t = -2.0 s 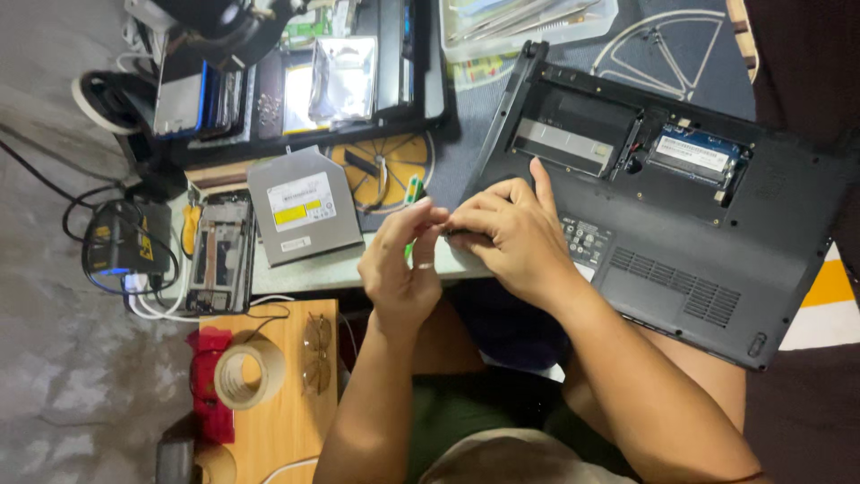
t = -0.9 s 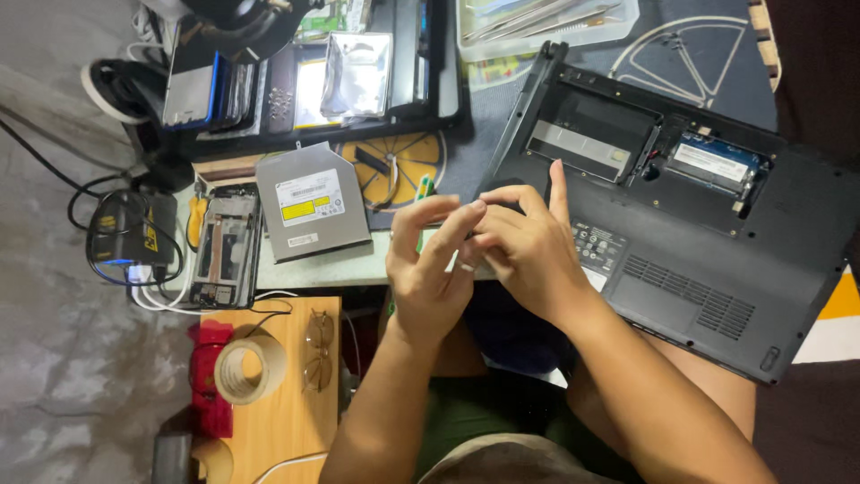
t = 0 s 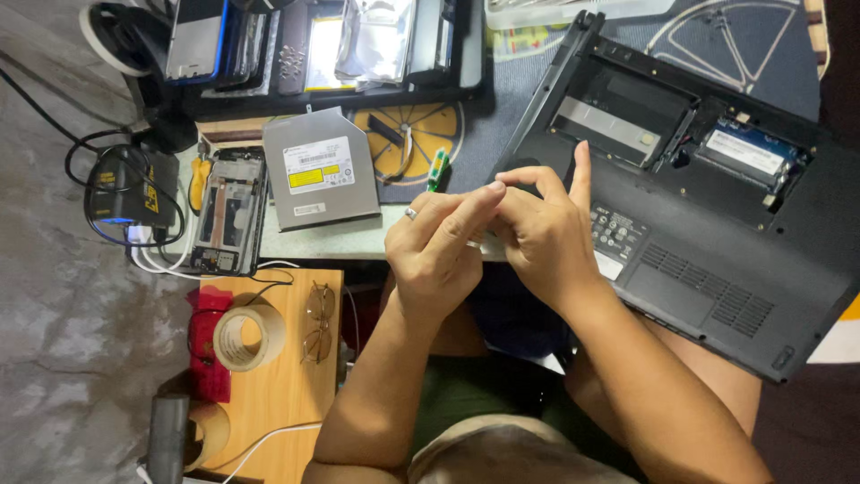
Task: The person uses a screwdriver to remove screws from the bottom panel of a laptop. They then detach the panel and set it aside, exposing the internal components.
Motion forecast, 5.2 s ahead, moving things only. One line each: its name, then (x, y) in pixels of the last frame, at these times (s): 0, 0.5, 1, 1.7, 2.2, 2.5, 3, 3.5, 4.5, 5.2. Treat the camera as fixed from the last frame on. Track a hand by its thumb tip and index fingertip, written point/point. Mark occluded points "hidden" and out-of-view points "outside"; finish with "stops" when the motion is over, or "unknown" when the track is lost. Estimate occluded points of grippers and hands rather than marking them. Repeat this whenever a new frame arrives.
silver precision screwdriver with red cap: hidden hidden (505, 121) (541, 140) (531, 138) (532, 131) (578, 155) (577, 157) (512, 204) (483, 228)
tiny screw: hidden hidden hidden hidden hidden hidden (624, 176) (622, 185) (551, 213) hidden
left hand: (462, 219)/(490, 181) (469, 215)/(485, 186) (475, 96)/(463, 59) (529, 110)/(508, 71) (513, 112)/(490, 76) (498, 106)/(480, 65) (563, 153)/(531, 116) (569, 153)/(536, 116) (532, 211)/(472, 171) (496, 233)/(460, 203)
right hand: (493, 215)/(485, 208) (483, 213)/(486, 208) (694, 131)/(652, 120) (702, 12)/outside outside (689, 181)/(710, 171) (638, 193)/(672, 130) (632, 193)/(671, 132) (559, 219)/(568, 202) (509, 240)/(509, 187)

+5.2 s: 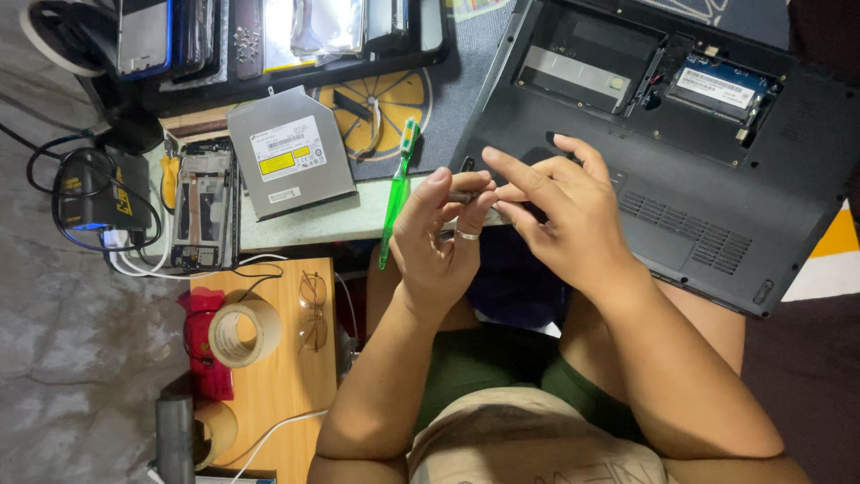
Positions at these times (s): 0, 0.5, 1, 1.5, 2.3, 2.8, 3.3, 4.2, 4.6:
silver precision screwdriver with red cap: (468, 196) (478, 202) (489, 201) hidden hidden hidden hidden hidden hidden
left hand: (483, 201)/(441, 173) (492, 202)/(462, 185) (499, 200)/(476, 183) (504, 192)/(500, 163) (508, 187)/(523, 148) (503, 187)/(506, 160) (497, 190)/(497, 158) (502, 188)/(499, 153) (486, 186)/(502, 151)
right hand: (498, 207)/(491, 151) (500, 207)/(498, 136) (508, 209)/(509, 134) (524, 198)/(526, 134) (511, 200)/(505, 128) (505, 202)/(498, 129) (506, 199)/(499, 137) stops

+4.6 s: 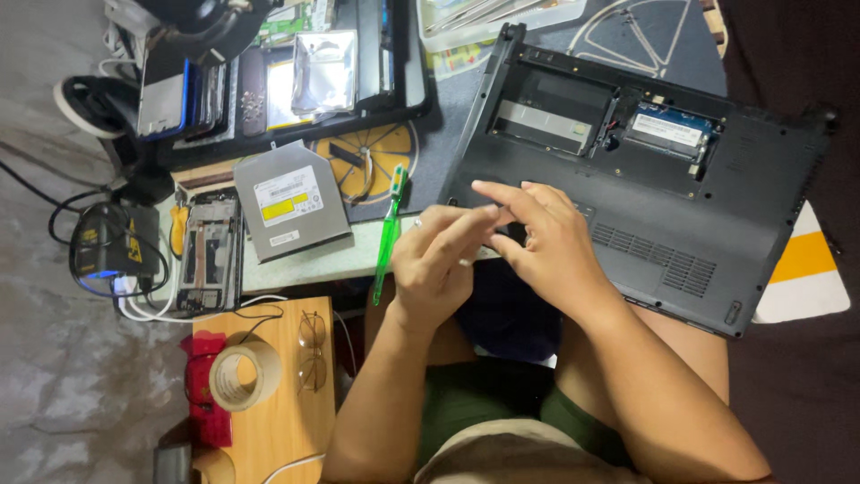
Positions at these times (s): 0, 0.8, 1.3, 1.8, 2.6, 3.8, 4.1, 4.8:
left hand: (471, 227)/(483, 196) (488, 227)/(479, 199) (487, 232)/(488, 202) (485, 229)/(493, 205) (495, 228)/(495, 201) (480, 224)/(490, 198) (491, 224)/(497, 199) (483, 221)/(498, 191)
right hand: (491, 239)/(481, 185) (482, 243)/(478, 228) (485, 243)/(476, 219) (483, 233)/(484, 230) (487, 231)/(488, 227) (484, 231)/(491, 214) (484, 231)/(486, 230) (486, 222)/(493, 211)

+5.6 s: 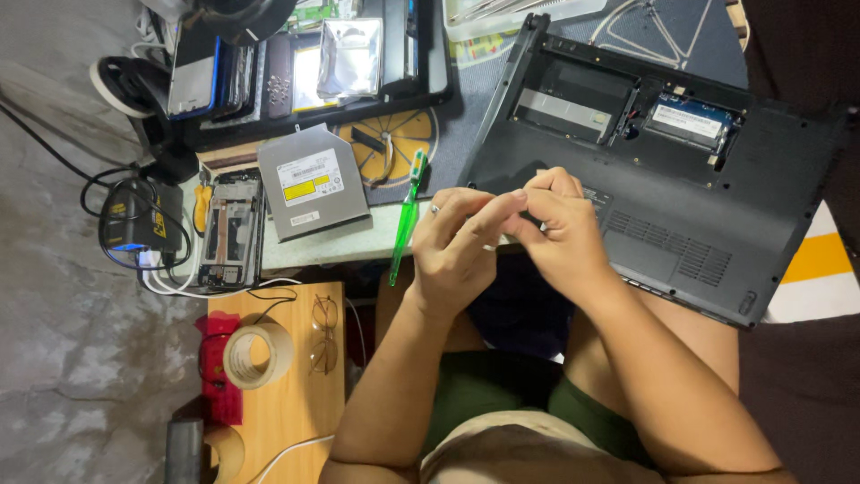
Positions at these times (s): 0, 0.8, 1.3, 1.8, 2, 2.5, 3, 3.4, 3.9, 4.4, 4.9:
silver precision screwdriver with red cap: hidden hidden hidden hidden hidden hidden (409, 114) (498, 52) (519, 49) (532, 53) (539, 57)
left hand: (503, 216)/(516, 192) (515, 225)/(522, 203) (511, 215)/(515, 190) (499, 216)/(515, 195) (505, 210)/(515, 195) (502, 220)/(514, 199) (429, 123)/(383, 89) (471, 17)/outside (492, 28)/outside (509, 21)/outside (518, 22)/outside
right hand: (501, 222)/(506, 212) (507, 228)/(507, 212) (500, 222)/(510, 212) (509, 223)/(510, 215) (507, 220)/(512, 209) (505, 226)/(515, 222) (607, 160)/(586, 154) (613, 161)/(588, 206) outside outside (662, 2)/(676, 0)

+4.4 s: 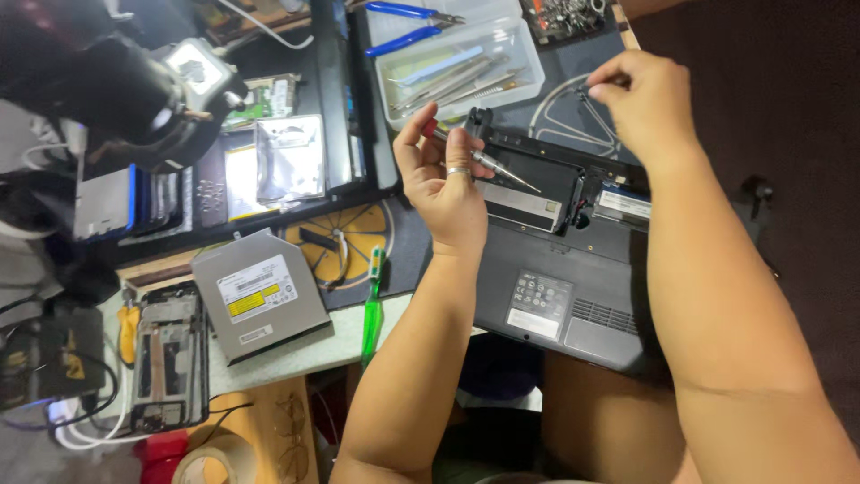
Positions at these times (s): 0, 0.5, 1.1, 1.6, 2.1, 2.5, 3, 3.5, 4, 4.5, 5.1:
silver precision screwdriver with red cap: (482, 159) (490, 163) (498, 160) (503, 146) (520, 152) (517, 156) (545, 142) (558, 316) hidden hidden hidden
left hand: (457, 133)/(430, 108) (466, 134)/(438, 106) (478, 132)/(447, 103) (492, 136)/(445, 106) (511, 149)/(465, 116) (516, 149)/(468, 118) (556, 144)/(504, 109) (554, 318)/(551, 296) (537, 341)/(536, 336) (535, 330)/(533, 316) (541, 330)/(551, 309)
right hand: (594, 92)/(593, 80) (584, 96)/(595, 94) (643, 94)/(656, 92) (568, 169)/(598, 132) (566, 166)/(602, 134) (567, 170)/(601, 134) (577, 156)/(608, 133) (548, 317)/(564, 291) (536, 338)/(535, 304) (540, 333)/(540, 296) (545, 335)/(540, 293)

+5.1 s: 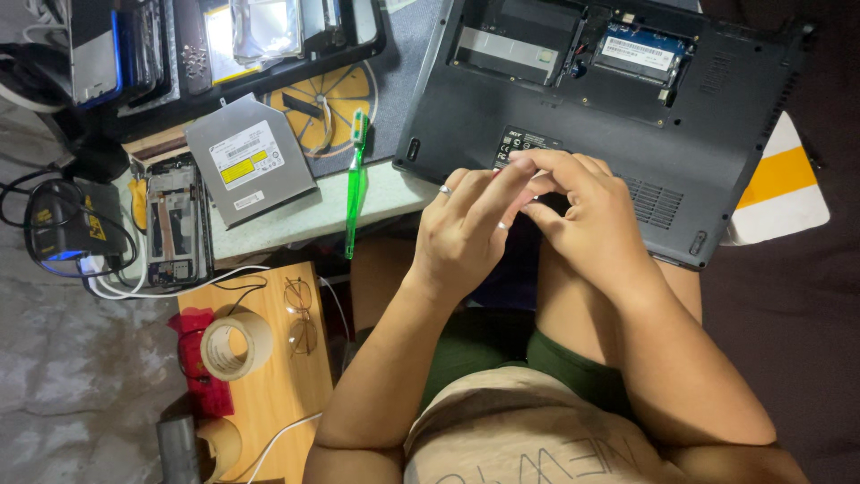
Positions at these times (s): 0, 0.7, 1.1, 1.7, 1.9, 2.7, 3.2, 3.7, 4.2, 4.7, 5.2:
left hand: (518, 195)/(520, 158) (511, 196)/(522, 157) (522, 202)/(521, 169) (505, 194)/(520, 165) (527, 199)/(522, 162) (512, 200)/(536, 175) (512, 194)/(528, 165) (506, 187)/(527, 172) (512, 206)/(538, 180) (506, 198)/(517, 178) (503, 203)/(515, 178)
right hand: (527, 204)/(521, 154) (526, 206)/(524, 149) (525, 204)/(521, 145) (510, 200)/(524, 138) (519, 199)/(527, 136) (504, 204)/(532, 142) (506, 201)/(538, 149) (514, 200)/(536, 144) (516, 202)/(555, 153) (516, 206)/(554, 163) (512, 213)/(570, 142)

